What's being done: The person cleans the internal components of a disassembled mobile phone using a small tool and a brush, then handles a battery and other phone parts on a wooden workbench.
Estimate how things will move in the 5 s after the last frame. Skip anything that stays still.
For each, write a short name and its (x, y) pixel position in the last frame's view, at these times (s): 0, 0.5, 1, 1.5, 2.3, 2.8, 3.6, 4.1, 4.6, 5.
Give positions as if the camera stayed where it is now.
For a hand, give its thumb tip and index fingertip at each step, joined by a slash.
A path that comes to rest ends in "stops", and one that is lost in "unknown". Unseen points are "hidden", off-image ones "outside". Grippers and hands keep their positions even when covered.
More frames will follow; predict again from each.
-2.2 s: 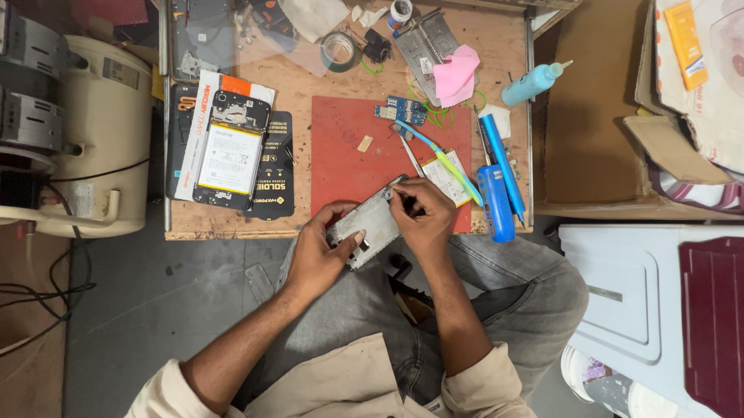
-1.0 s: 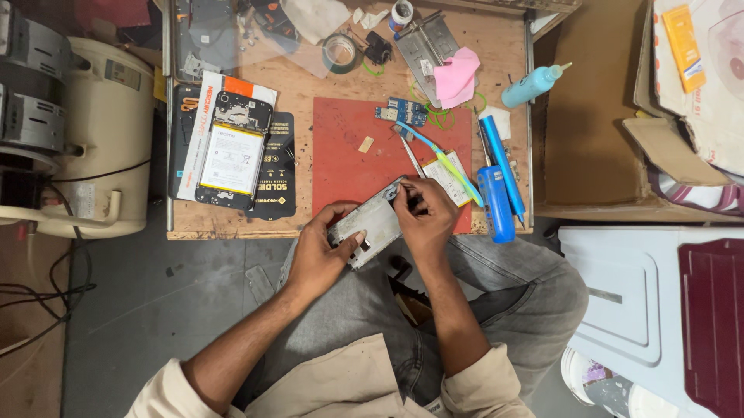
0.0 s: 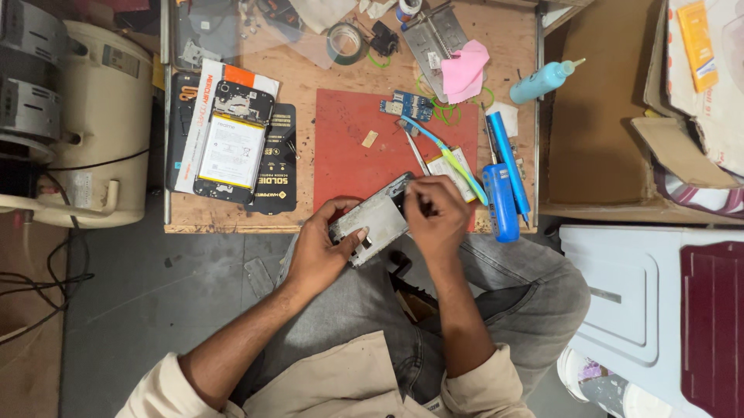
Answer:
small metal scraping blade: (409, 181) (414, 179) (413, 184) hidden hidden (424, 178) (410, 184) (411, 184) (390, 202) (399, 194)
right hand: (410, 188)/(412, 184) (418, 183)/(420, 186) (412, 191)/(415, 191) (411, 195)/(408, 191) (413, 196)/(411, 190) (434, 182)/(432, 175) (419, 189)/(412, 181) (417, 190)/(410, 183) (402, 202)/(393, 195) (405, 198)/(398, 191)

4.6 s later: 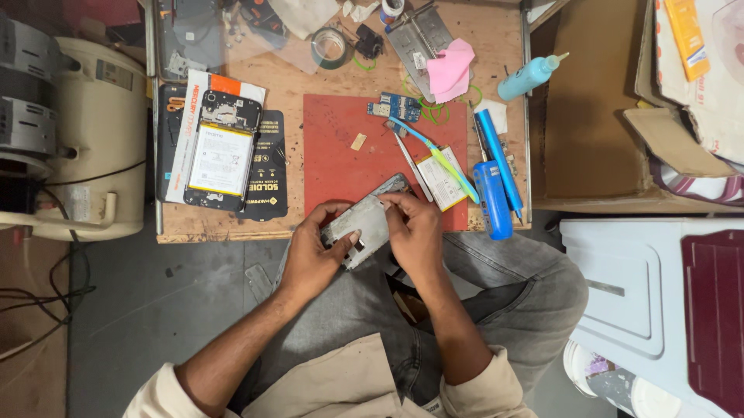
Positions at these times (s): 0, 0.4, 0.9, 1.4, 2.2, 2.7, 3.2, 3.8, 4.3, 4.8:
small metal scraping blade: (382, 203) (391, 194) hidden hidden (341, 229) (350, 225) (359, 220) (350, 223) stops
right hand: (394, 203)/(385, 196) (396, 199)/(389, 191) (383, 210)/(375, 203) (381, 207)/(374, 201) (355, 228)/(345, 219) (363, 226)/(350, 219) (364, 221)/(355, 216) (356, 225)/(344, 217) stops

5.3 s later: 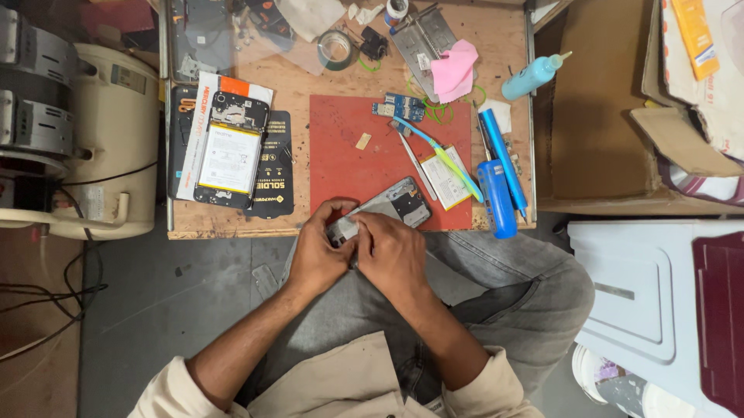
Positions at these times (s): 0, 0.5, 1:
left hand: (360, 238)/(353, 205) (368, 238)/(359, 215) (362, 242)/(364, 217)
right hand: (358, 229)/(352, 219) (379, 219)/(382, 211) (365, 222)/(361, 212)

